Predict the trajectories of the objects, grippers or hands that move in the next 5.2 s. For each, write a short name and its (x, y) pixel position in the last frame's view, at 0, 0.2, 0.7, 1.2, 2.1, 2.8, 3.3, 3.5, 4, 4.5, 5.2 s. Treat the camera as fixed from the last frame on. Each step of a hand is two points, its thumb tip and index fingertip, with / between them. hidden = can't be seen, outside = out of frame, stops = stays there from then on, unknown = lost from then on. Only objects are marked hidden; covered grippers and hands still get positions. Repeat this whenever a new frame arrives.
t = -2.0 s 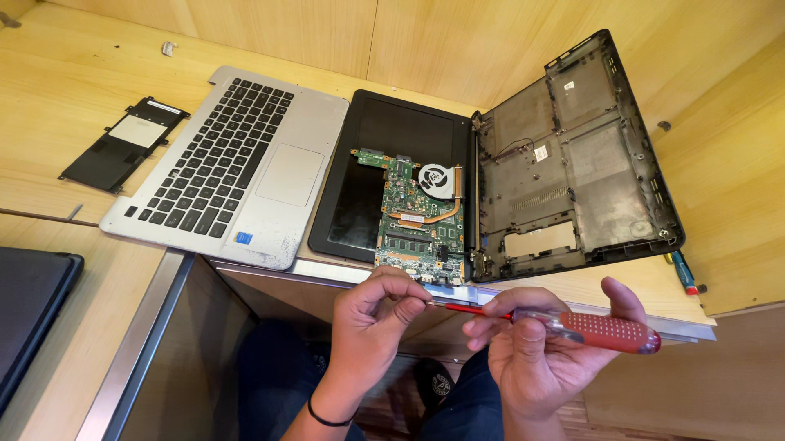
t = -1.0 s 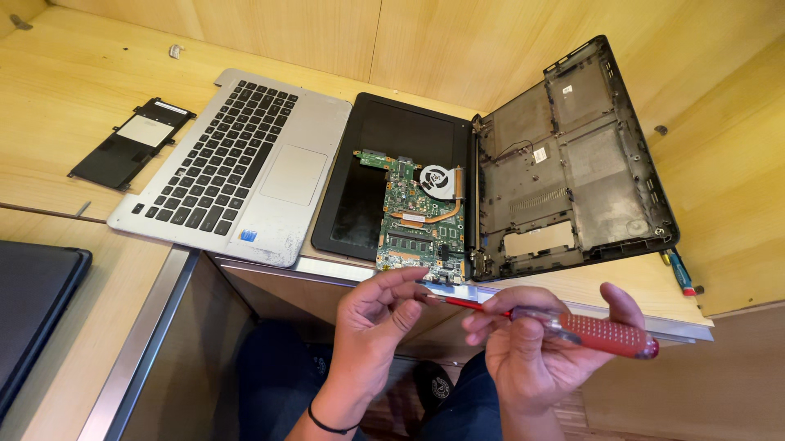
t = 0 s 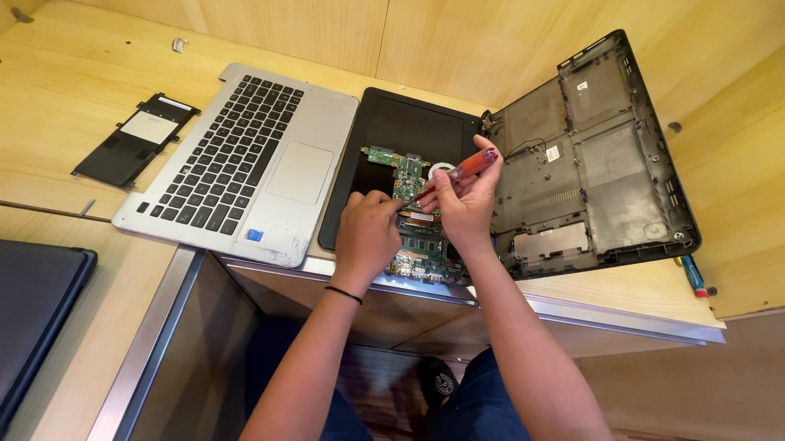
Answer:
red screwdriver with translucent handle: (454, 176) (452, 176) (443, 174) (442, 173) (443, 168) (439, 157) (434, 143) (431, 143) (411, 157) (405, 161) (413, 165)
left hand: (391, 219)/(403, 207) (391, 221)/(403, 208) (381, 215)/(398, 207) (394, 223)/(402, 210) (394, 224)/(402, 209) (393, 205)/(400, 186) (446, 152)/(438, 136) (443, 154)/(436, 139) (421, 174)/(416, 161) (412, 189)/(407, 178) (416, 194)/(407, 190)
right hand: (440, 171)/(478, 140) (437, 172)/(475, 140) (427, 172)/(463, 135) (425, 174)/(459, 137) (422, 172)/(454, 135) (416, 168)/(444, 129) (434, 182)/(423, 143) (453, 138)/(432, 101) (400, 146)/(398, 136) (395, 166)/(383, 150) (396, 158)/(418, 143)

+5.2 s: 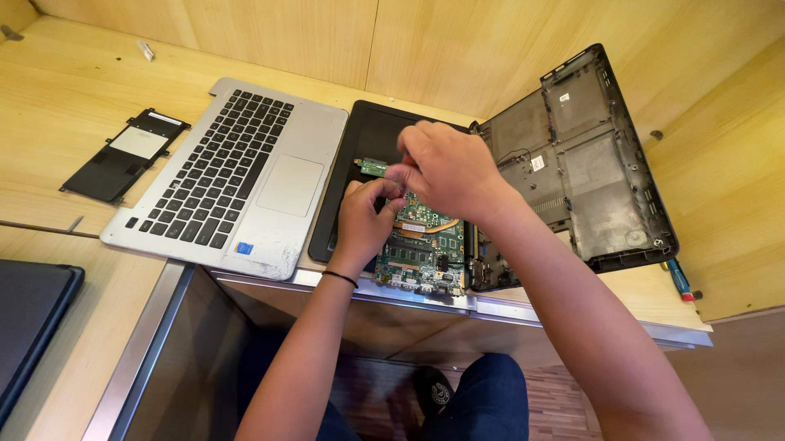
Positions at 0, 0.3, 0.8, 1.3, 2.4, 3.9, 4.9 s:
red screwdriver with translucent handle: (404, 175) (408, 172) (410, 171) (408, 181) (410, 186) (414, 187) (408, 191)
right hand: (386, 169)/(407, 154) (394, 169)/(408, 160) (400, 167)/(410, 160) (391, 158)/(419, 157) (401, 160)/(435, 166) (419, 167)/(438, 164) (407, 184)/(421, 174)

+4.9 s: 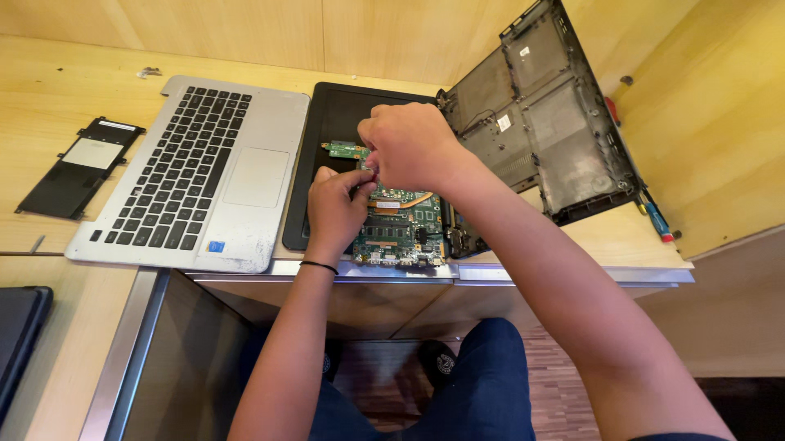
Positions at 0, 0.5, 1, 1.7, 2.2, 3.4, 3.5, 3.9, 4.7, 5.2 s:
red screwdriver with translucent handle: (373, 169) (374, 175) (440, 208) (565, 271) (618, 193) (619, 211) (623, 215) (684, 185) (656, 177) (660, 261)
green motherboard with fan: (395, 205) (395, 205) (395, 205) (395, 205) (395, 205) (399, 193) (400, 190) (460, 163) (502, 155) (542, 204)
black laptop chassis with screen: (448, 208) (448, 208) (448, 208) (448, 208) (448, 208) (448, 208) (448, 208) (448, 208) (468, 186) (461, 191)
left hand: (373, 187)/(372, 180) (372, 188)/(371, 180) (371, 189)/(380, 184) (347, 193)/(365, 190) (344, 276)/(346, 260) (376, 239)/(343, 221) (374, 237)/(347, 213) (455, 218)/(471, 193) (506, 213)/(527, 213) (562, 246)/(558, 257)
right hand: (369, 161)/(381, 149) (383, 178)/(368, 158) (384, 155)/(386, 148) (590, 292)/(595, 268) (631, 208)/(639, 213) (601, 224)/(612, 205) (598, 227)/(607, 208) (660, 177)/(635, 171) (633, 195)/(626, 189) (636, 273)/(629, 249)

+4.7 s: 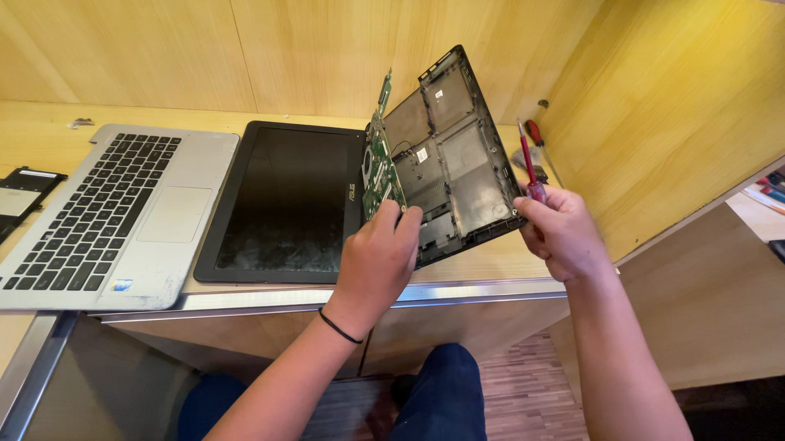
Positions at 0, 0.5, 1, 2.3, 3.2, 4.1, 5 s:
red screwdriver with translucent handle: (535, 184) (560, 264) (550, 307) (561, 306) (450, 390) (500, 330) (461, 326)
green motherboard with fan: (381, 172) (415, 213) (436, 234) (426, 254) (426, 254) (426, 254) (403, 223)
black laptop chassis with screen: (374, 206) (380, 212) (392, 212) (391, 219) (364, 222) (382, 216) (379, 203)
left hand: (398, 227)/(411, 224) (446, 253)/(444, 264) (456, 302)/(472, 300) (190, 296)/(200, 271) (243, 234)/(230, 206) (266, 176)/(273, 139) (347, 282)/(360, 201)
right hand: (519, 202)/(512, 197) (540, 278)/(534, 255) (526, 313)/(516, 286) (538, 319)/(529, 292) (428, 392)/(447, 352) (475, 339)/(490, 337) (436, 335)/(450, 332)

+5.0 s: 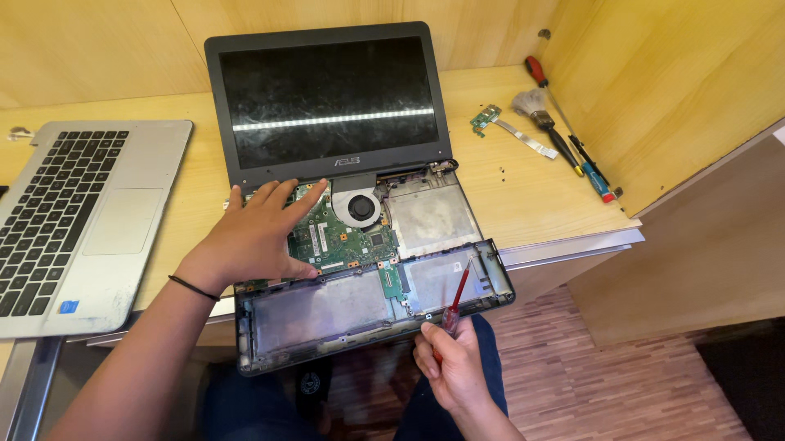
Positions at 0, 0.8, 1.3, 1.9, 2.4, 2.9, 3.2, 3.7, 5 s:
red screwdriver with translucent handle: (451, 315) (448, 314) (450, 313) (450, 313) (453, 312) (452, 311) (461, 307) (485, 274) (416, 308)
green motherboard with fan: (326, 233) (323, 242) (286, 182) (301, 222) (304, 242) (302, 238) (297, 234) (286, 225) (294, 151)
black laptop chassis with screen: (350, 181) (346, 184) (341, 184) (341, 180) (345, 179) (345, 178) (341, 177) (329, 179) (299, 200)
left hand: (317, 278)/(323, 183) (296, 293)/(335, 202) (267, 207)/(302, 149) (291, 262)/(319, 184) (295, 297)/(316, 207) (225, 208)/(228, 195) (213, 210)/(227, 197) (213, 223)/(233, 199) (251, 206)/(246, 211)
right hand: (423, 326)/(439, 322) (421, 323)/(439, 328) (421, 322)/(442, 331) (422, 321)/(441, 331) (425, 321)/(445, 328) (427, 318)/(440, 325) (430, 318)/(438, 314) (449, 290)/(478, 309) (393, 281)/(392, 271)

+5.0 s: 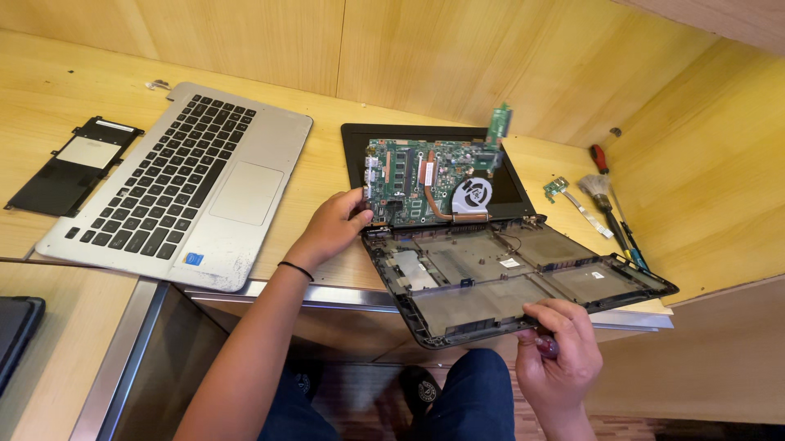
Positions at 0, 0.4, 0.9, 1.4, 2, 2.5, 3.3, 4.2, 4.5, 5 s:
red screwdriver with translucent handle: (547, 347) (539, 352) (540, 358) (539, 362) (540, 367) (543, 367) (539, 367) (553, 380) (552, 379) (544, 380)
green motherboard with fan: (427, 180) (407, 174) (409, 175) (409, 175) (409, 175) (409, 175) (411, 177) (424, 165) (437, 164) (459, 218)
black laptop chassis with screen: (451, 229) (461, 222) (469, 220) (474, 217) (478, 214) (479, 214) (480, 228) (484, 218) stops
left hand: (369, 214)/(363, 218) (375, 202)/(364, 199) (379, 226)/(372, 228) (382, 228)/(367, 234) (391, 233)/(374, 231) (374, 217)/(375, 227) (384, 209)/(368, 198) (380, 144)/(371, 126) (393, 145)/(396, 133) (393, 210)/(405, 214)
right hand: (528, 319)/(527, 310) (525, 330)/(523, 317) (521, 336)/(522, 317) (525, 339)/(522, 317) (524, 341)/(518, 320) (525, 337)/(521, 318) (527, 334)/(524, 324) (539, 348)/(536, 326) (540, 350)/(534, 326) (534, 351)/(528, 329)

